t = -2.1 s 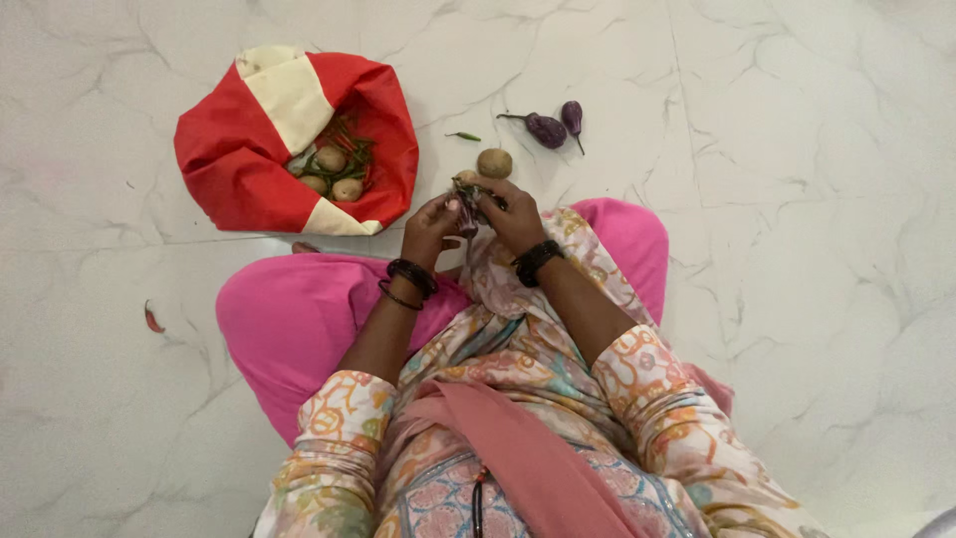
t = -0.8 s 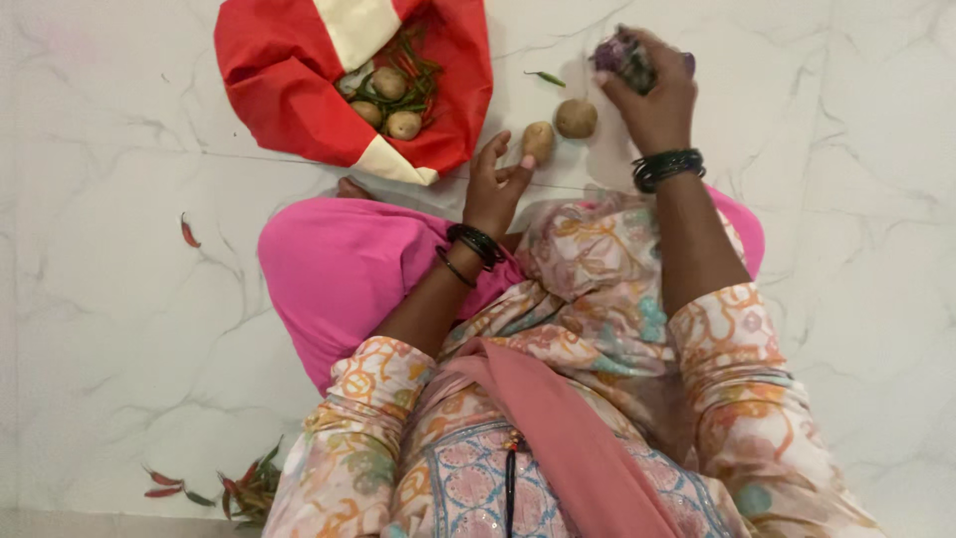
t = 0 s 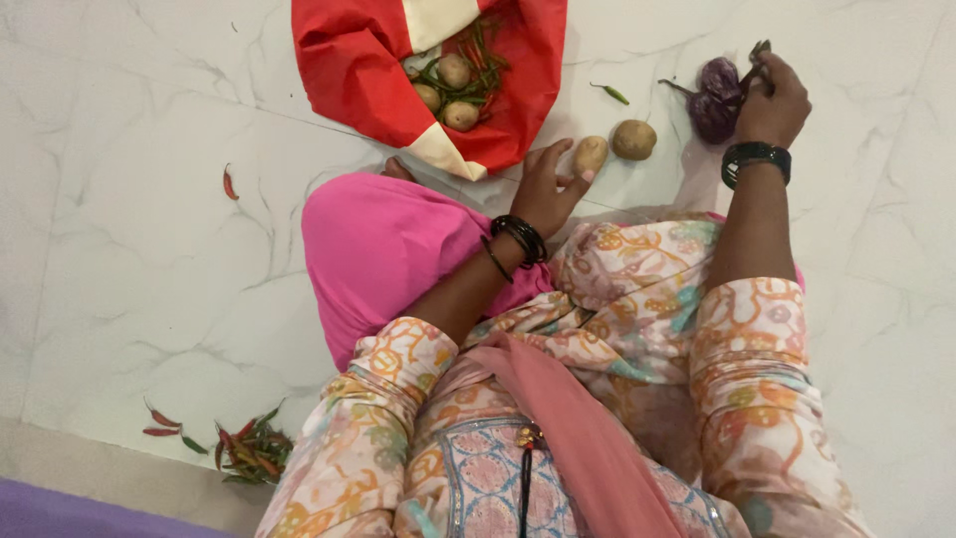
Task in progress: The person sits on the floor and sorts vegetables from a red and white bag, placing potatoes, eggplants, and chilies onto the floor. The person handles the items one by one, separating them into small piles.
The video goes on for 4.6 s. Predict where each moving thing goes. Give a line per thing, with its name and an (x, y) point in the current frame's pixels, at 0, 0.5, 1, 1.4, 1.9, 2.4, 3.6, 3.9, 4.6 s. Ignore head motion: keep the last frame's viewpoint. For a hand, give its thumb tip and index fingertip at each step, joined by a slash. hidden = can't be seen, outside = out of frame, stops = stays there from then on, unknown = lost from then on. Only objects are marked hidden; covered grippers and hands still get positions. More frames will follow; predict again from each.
dark checked cloth: (759, 66) (699, 116) (620, 156) (596, 168) (596, 171) (577, 190) (571, 196) (577, 183) (577, 184)
left hand: (589, 174)/(569, 139) (477, 69)/(465, 54) (469, 71)/(464, 55) (474, 80)/(486, 47) (467, 60)/(473, 11) (553, 179)/(553, 171) (560, 170)/(559, 161) (558, 149)/(553, 149) (567, 154)/(561, 156)
right hand: (760, 84)/(761, 57) (722, 118)/(725, 91) (638, 148)/(628, 135) (605, 160)/(597, 148) (603, 161)/(599, 147) (589, 186)/(590, 161) (574, 190)/(572, 173) (586, 176)/(585, 162) (582, 166)/(578, 155)

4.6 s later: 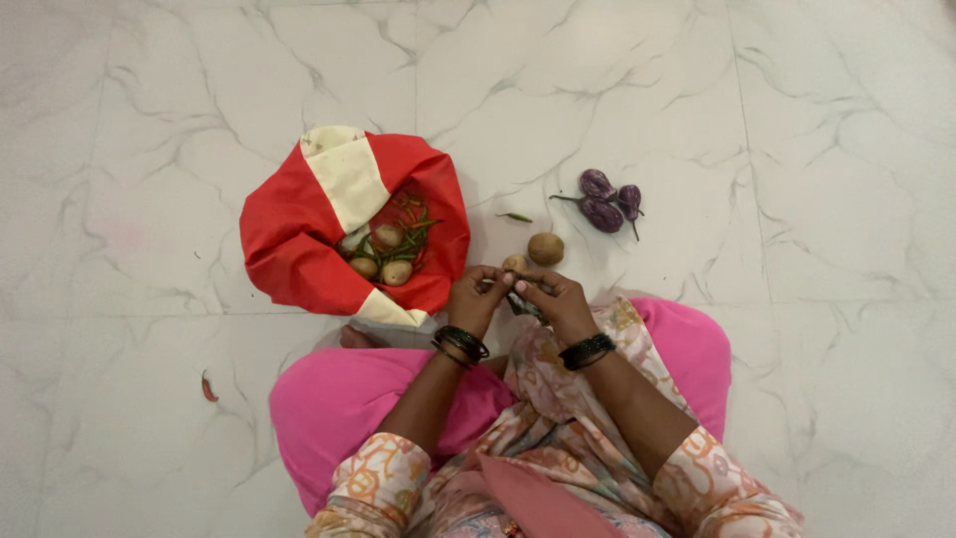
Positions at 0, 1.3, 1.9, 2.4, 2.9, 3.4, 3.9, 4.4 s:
dark checked cloth: (523, 300) (521, 300) (520, 308) (521, 312) (525, 318) (529, 312) (529, 312) (546, 302)
red chili: (505, 281) (507, 277) (516, 288) (517, 310) (519, 323) (517, 324) (510, 317) (464, 275)
left hand: (509, 276)/(505, 278) (492, 274)/(491, 278) (508, 294)/(504, 295) (506, 302)/(500, 298) (508, 311)/(505, 303) (511, 312)/(506, 304) (496, 300)/(492, 299) (448, 273)/(445, 276)
right hand: (521, 286)/(516, 276) (524, 287)/(519, 280) (520, 296)/(513, 288) (522, 307)/(516, 297) (524, 315)/(520, 302) (524, 316)/(519, 303) (526, 314)/(523, 301) (543, 303)/(546, 291)

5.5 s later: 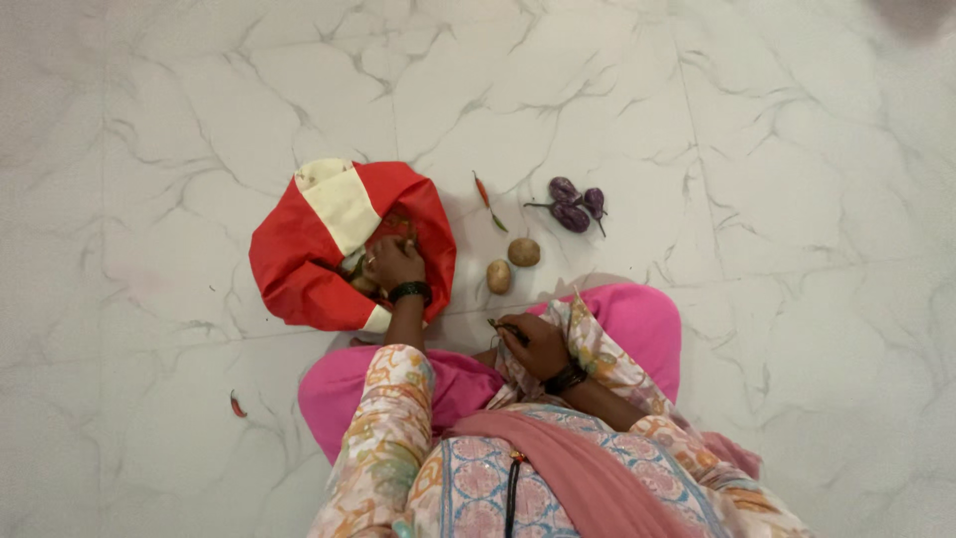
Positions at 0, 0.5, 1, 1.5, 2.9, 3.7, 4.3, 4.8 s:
dark checked cloth: (506, 329) (535, 302) (515, 326) (520, 319) (525, 305) (532, 302) (520, 308) (513, 308)
reddish-orange chili: hidden (499, 312) (501, 315) (502, 318) (504, 302) (500, 299) (467, 224) (480, 220)
left hand: (410, 240)/(401, 238) (497, 307)/(492, 301) (507, 310)/(508, 306) (507, 314)/(505, 307) (504, 298)/(501, 292) (502, 291)/(496, 289) (462, 234)/(459, 227) (426, 228)/(414, 206)
right hand: (502, 331)/(504, 319) (544, 296)/(542, 288) (522, 316)/(512, 301) (517, 315)/(518, 311) (517, 307)/(519, 298) (520, 304)/(522, 295) (510, 312)/(511, 302) (504, 314)/(505, 300)

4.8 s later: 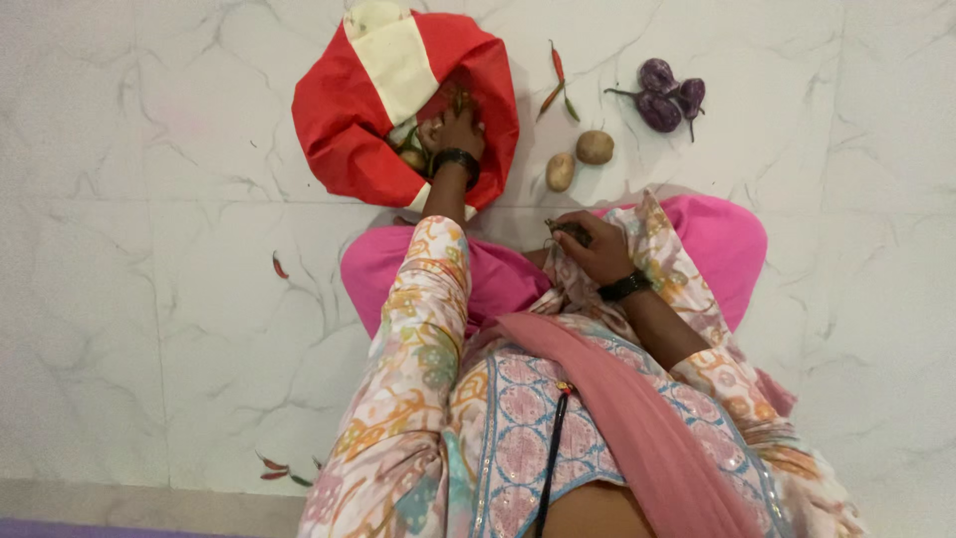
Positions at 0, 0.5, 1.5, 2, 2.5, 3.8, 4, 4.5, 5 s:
green chili: hidden (499, 108) (556, 217) (558, 211) (554, 207) (561, 126) stops
left hand: (480, 128)/(470, 100) (496, 119)/(486, 108) (553, 211)/(546, 205) (552, 204)/(547, 197) (547, 200)/(539, 196) (479, 160)/(472, 143) (472, 160)/(471, 157) (496, 164)/(497, 155) (547, 217)/(551, 214)
right hand: (558, 236)/(561, 221) (577, 219)/(573, 207) (566, 224)/(569, 218) (568, 225)/(570, 220) (566, 226)/(570, 219) (560, 233)/(561, 224) (560, 231)/(562, 224) (582, 218)/(576, 212) (577, 219)/(566, 208)

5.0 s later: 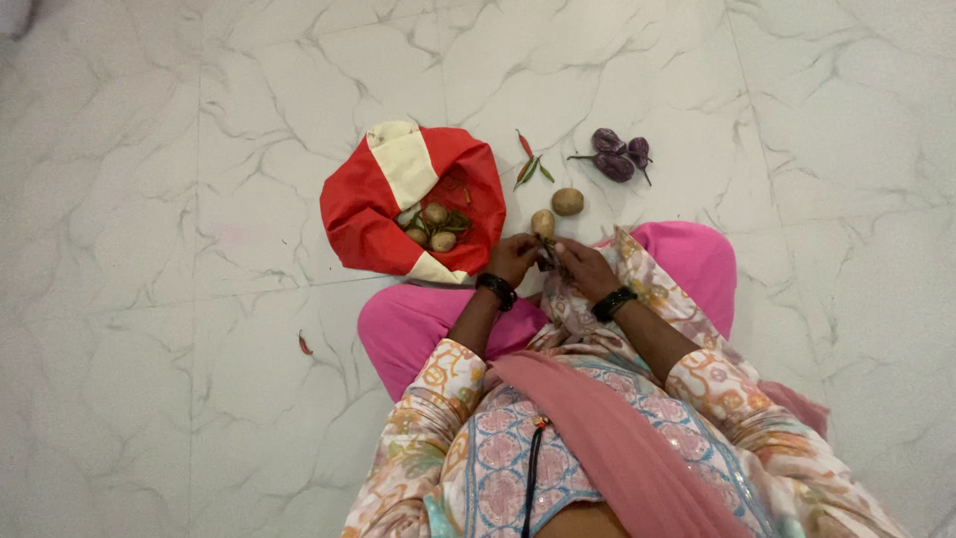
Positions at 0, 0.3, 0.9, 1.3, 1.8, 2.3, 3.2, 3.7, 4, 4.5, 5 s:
dark checked cloth: (548, 254) (554, 251) (551, 254) (550, 249) (551, 249) (553, 251) (547, 257) (535, 270) (535, 270) (561, 240) (544, 248)
green chili: (539, 247) (541, 244) (543, 243) (542, 240) (539, 238) (542, 241) (501, 213) (544, 141) stops
left hand: (539, 251)/(542, 248) (543, 252)/(542, 245) (542, 246)/(534, 245) (540, 245)/(533, 251) (533, 235)/(531, 242) (539, 240)/(535, 243) (490, 217)/(485, 224) (448, 213)/(434, 201) (463, 227)/(457, 220) (504, 237)/(506, 234) (526, 241)/(517, 244)
right hand: (561, 247)/(552, 240) (555, 256)/(553, 240) (559, 251)/(555, 239) (560, 243)/(552, 233) (558, 250)/(554, 243) (557, 252)/(555, 244) (537, 273)/(540, 250) (529, 283)/(531, 261) (530, 284)/(532, 262) (568, 235)/(563, 223) (551, 245)/(544, 238)

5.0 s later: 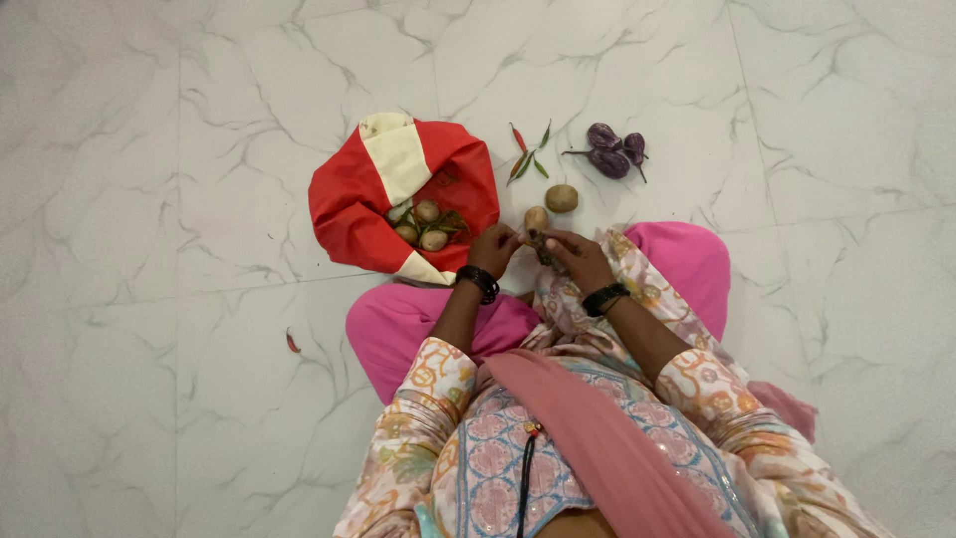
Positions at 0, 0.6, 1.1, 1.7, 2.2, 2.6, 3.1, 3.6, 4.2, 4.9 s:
orange chili: (527, 241) (531, 243) (533, 247) (530, 239) (522, 235) (531, 244) (535, 243) (536, 245) (501, 216) (506, 177)
left hand: (523, 237)/(514, 241) (525, 240)/(520, 242) (531, 247)/(524, 250) (527, 237)/(519, 242) (512, 226)/(503, 233) (531, 242)/(524, 245) (527, 239)/(523, 240) (530, 248)/(528, 243) (487, 218)/(488, 221) (462, 209)/(442, 194)
right hand: (550, 244)/(542, 235) (544, 255)/(539, 241) (559, 235)/(545, 236) (546, 247)/(541, 238) (553, 243)/(551, 234) (541, 256)/(537, 238) (542, 256)/(545, 243) (542, 254)/(543, 243) (535, 255)/(538, 244) (531, 257)/(533, 244)

